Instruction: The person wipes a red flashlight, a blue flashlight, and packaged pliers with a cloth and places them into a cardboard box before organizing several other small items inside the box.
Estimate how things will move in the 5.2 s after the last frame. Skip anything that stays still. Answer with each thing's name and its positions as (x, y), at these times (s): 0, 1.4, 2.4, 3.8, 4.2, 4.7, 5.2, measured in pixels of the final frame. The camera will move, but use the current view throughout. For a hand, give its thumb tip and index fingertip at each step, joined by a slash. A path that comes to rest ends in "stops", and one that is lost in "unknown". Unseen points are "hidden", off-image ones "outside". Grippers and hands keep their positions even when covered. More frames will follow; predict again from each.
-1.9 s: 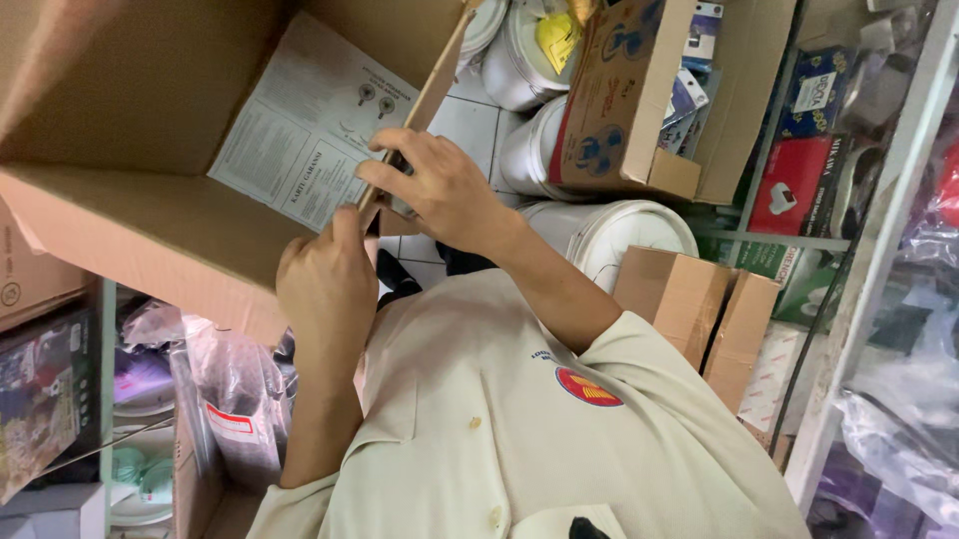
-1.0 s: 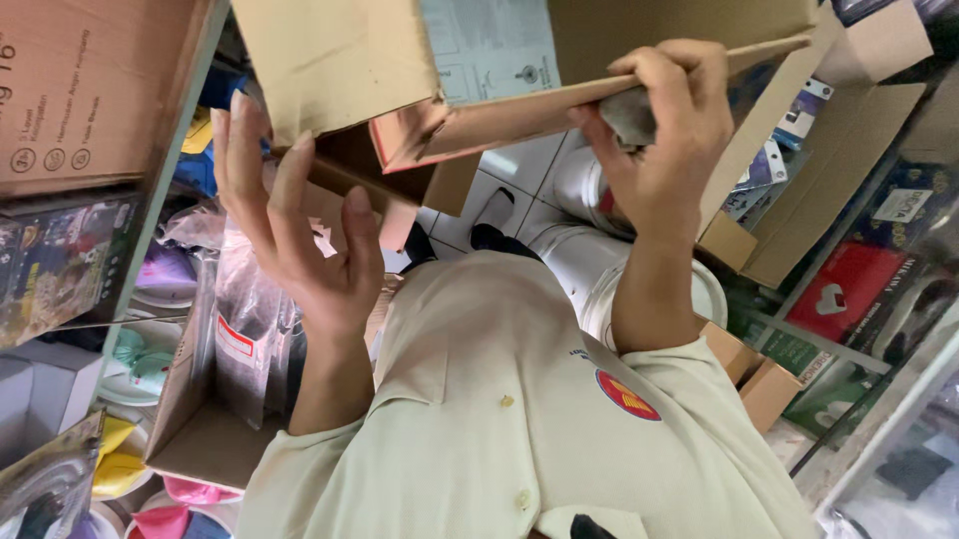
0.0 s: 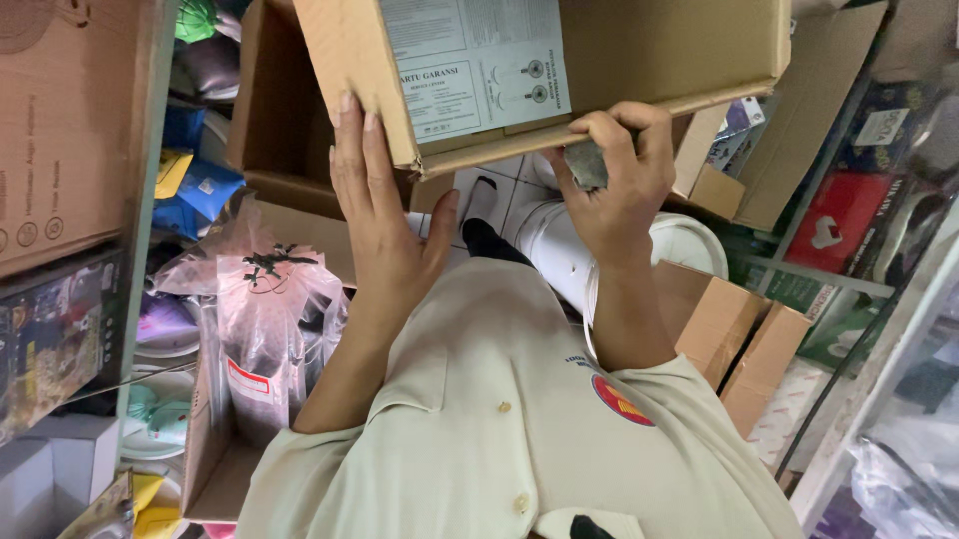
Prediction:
open cardboard box with warranty card: (547, 67) (819, 98) (832, 134) (848, 171) (860, 185) (839, 143) (839, 143)
gray-green cloth: (587, 165) (837, 238) (780, 158) (791, 226) (818, 226) (878, 300) (768, 241)
left hand: (448, 191)/(370, 119) (670, 203)/(710, 93) outside (817, 129)/outside (858, 140)/(876, 22) (813, 190)/(845, 94) (737, 228)/(777, 181)
right hand: (541, 143)/(582, 125) (804, 203)/(882, 193) (748, 136)/(851, 85) (771, 224)/(840, 175) (800, 213)/(874, 168) (871, 259)/(913, 252) (782, 234)/(787, 200)

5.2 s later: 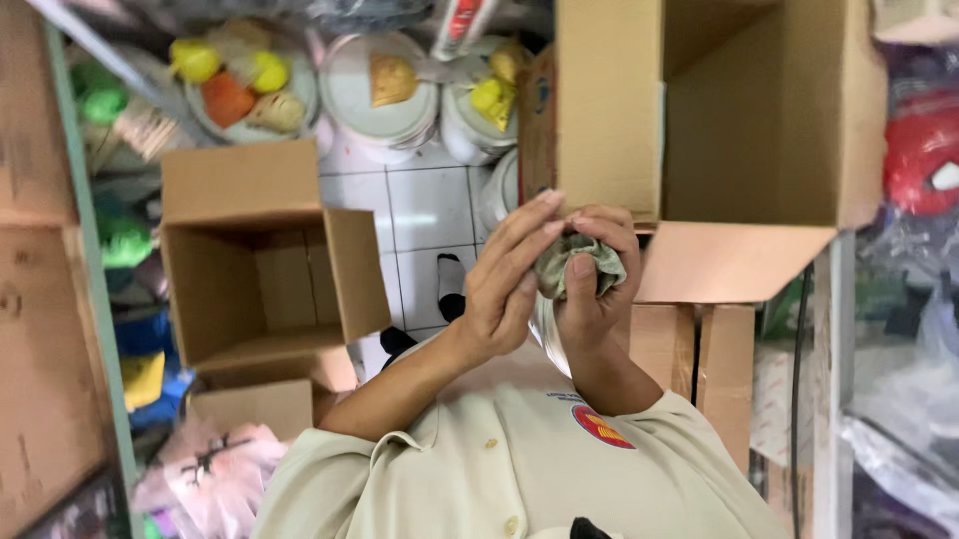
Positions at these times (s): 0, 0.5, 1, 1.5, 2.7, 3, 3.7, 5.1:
gray-green cloth: (577, 266) (369, 365) (275, 466) (272, 518) (205, 518) outside outside outside
bunch of plastic-bagged parts on a wire hook: (210, 479) (210, 479) (210, 479) (210, 479) outside (243, 537) outside outside
left hand: (533, 270)/(553, 221) (355, 440)/(314, 335) (306, 514)/(200, 521) outside (211, 524)/(150, 526) (172, 511)/(146, 508) outside unknown
right hand: (579, 259)/(581, 227) (386, 371)/(341, 303) (259, 477)/(251, 466) (250, 520)/(245, 505) (171, 514)/(162, 499) outside/(114, 530) outside outside

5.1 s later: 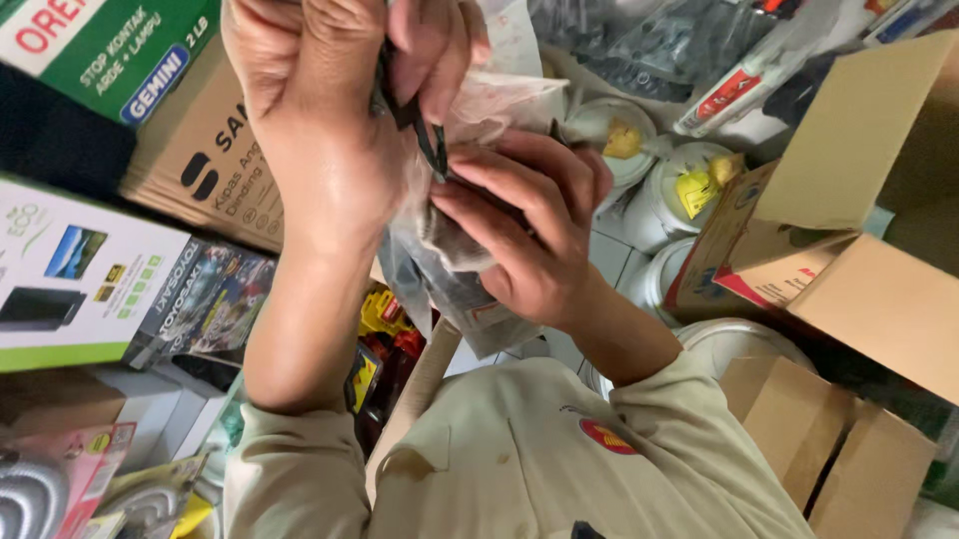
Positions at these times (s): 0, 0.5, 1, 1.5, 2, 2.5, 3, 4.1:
gray-green cloth: (465, 237) (659, 171) (699, 88) (675, 199) (719, 168) (830, 80) (694, 145) (767, 111)
bunch of plastic-bagged parts on a wire hook: (472, 210) (680, 13) outside outside outside (767, 6) outside (767, 18)
left hand: outside/(411, 77) outside outside outside outside outside outside outside
right hand: (440, 219)/(443, 187) (650, 145)/(662, 124) (687, 89)/(731, 29) (658, 182)/(672, 163) (703, 138)/(742, 115) (823, 51)/(881, 25) (662, 132)/(726, 73) (794, 121)/(781, 100)

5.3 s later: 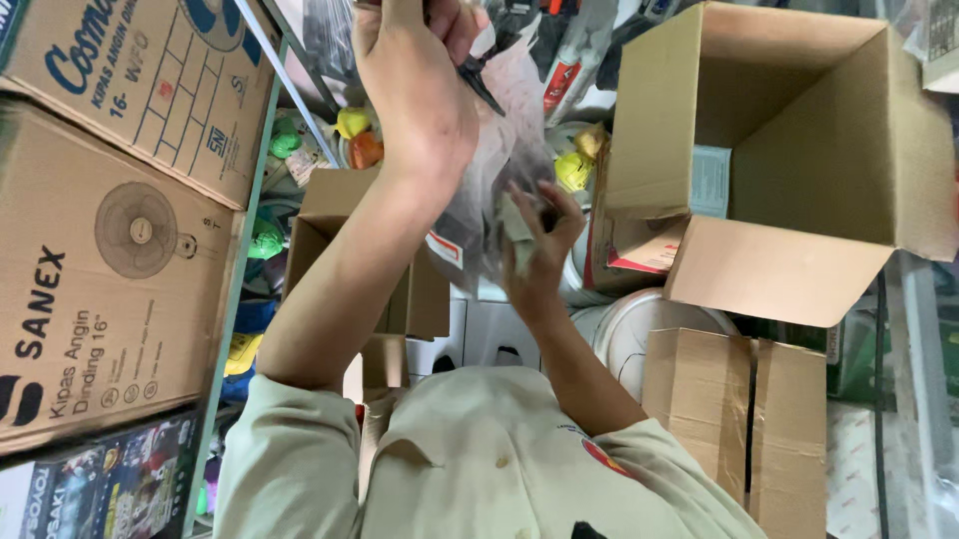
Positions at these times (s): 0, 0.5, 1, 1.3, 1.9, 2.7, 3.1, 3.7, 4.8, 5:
gray-green cloth: (518, 222) (530, 165) (527, 202) (514, 239) (593, 226) (601, 263) (472, 238) (517, 222) (448, 213) (509, 254)
bunch of plastic-bagged parts on a wire hook: (491, 165) (500, 187) (512, 148) (529, 165) hidden hidden (454, 186) (454, 188) (428, 234) (414, 233)
left hand: outside/(425, 13) outside/(446, 18) outside/(466, 20) outside/(451, 15) unknown
right hand: (512, 212)/(517, 180) (524, 185)/(517, 132) (517, 199)/(539, 177) (529, 253)/(523, 226) (591, 236)/(605, 216) (623, 263)/(627, 239) (503, 249)/(495, 217) (539, 245)/(544, 221) (528, 284)/(482, 237) (530, 281)/(509, 265)

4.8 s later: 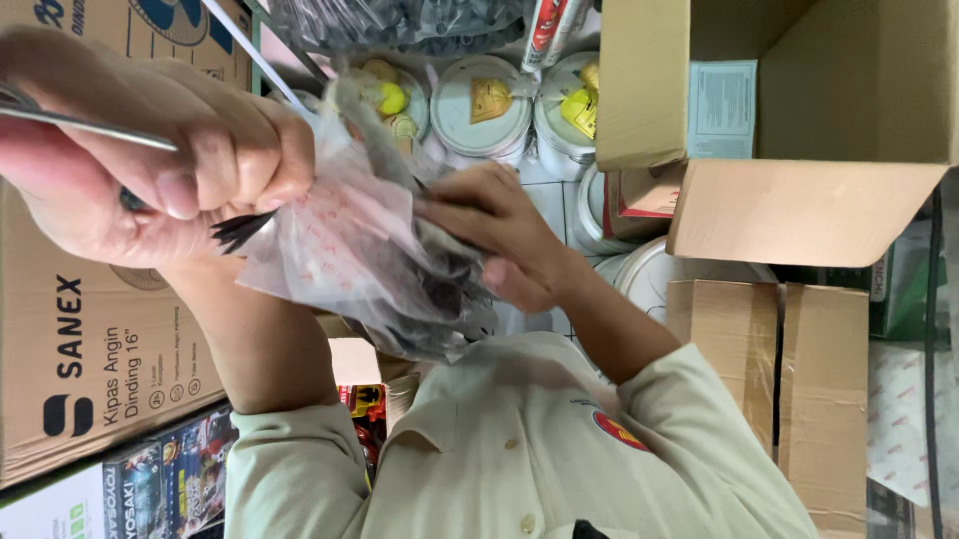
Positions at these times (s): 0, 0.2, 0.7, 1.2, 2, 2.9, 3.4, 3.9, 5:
gray-green cloth: (412, 195) (488, 230) (466, 162) (489, 272) (501, 205) (528, 218) (545, 226) (553, 219) (541, 183)
bunch of plastic-bagged parts on a wire hook: (367, 247) (350, 248) (361, 256) (379, 237) (391, 285) (397, 269) (405, 231) (421, 210) (452, 165)
left hand: (82, 160)/(156, 206) (135, 263)/(125, 281) (183, 245)/(134, 251) (180, 308)/(135, 305) (128, 435)/(67, 421) (17, 191)/(200, 278) (127, 154)/(270, 208) (273, 39)/(358, 110) outside/(366, 40)
right hand: (506, 269)/(455, 217) (513, 259)/(490, 242) (511, 196)/(478, 173) (490, 259)/(483, 239) (492, 207)/(475, 178) (466, 245)/(419, 231) (516, 299)/(523, 271) (527, 233)/(523, 204) (518, 234)/(527, 192)

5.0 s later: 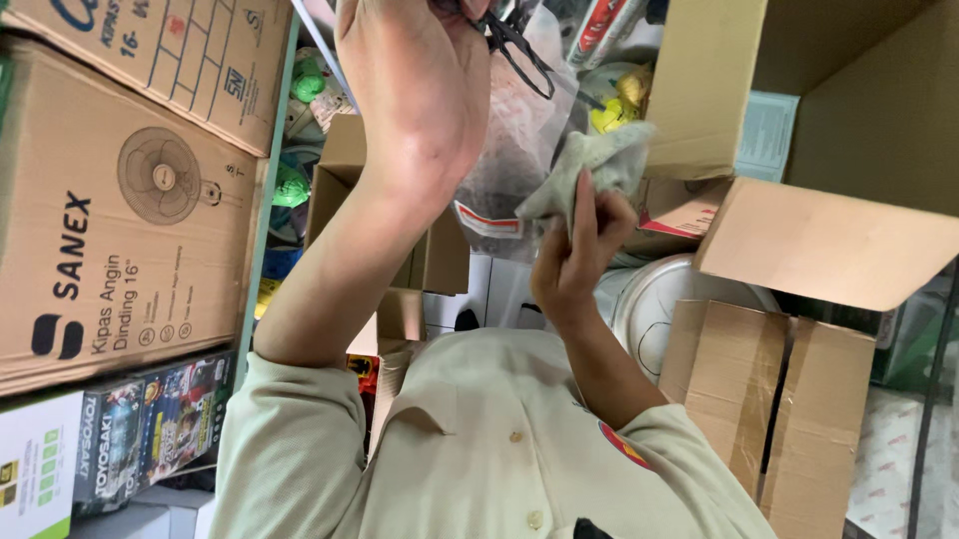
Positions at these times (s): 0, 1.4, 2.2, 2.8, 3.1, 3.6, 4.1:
gray-green cloth: (587, 177) (549, 154) (537, 229) (507, 158) (513, 191) (569, 175) (552, 168)
bunch of plastic-bagged parts on a wire hook: (509, 142) (492, 166) (488, 157) (524, 93) (523, 127) (528, 152) (503, 179)
left hand: outside outside/(350, 47) (328, 5)/(394, 56) outside/(439, 26) outside/(444, 27) outside/(444, 48) (365, 23)/(427, 84)
right hand: (553, 226)/(572, 184) (548, 145)/(528, 133) (525, 181)/(505, 164) (495, 141)/(502, 116) (502, 205)/(496, 187) (541, 194)/(596, 148) (537, 191)/(555, 169)

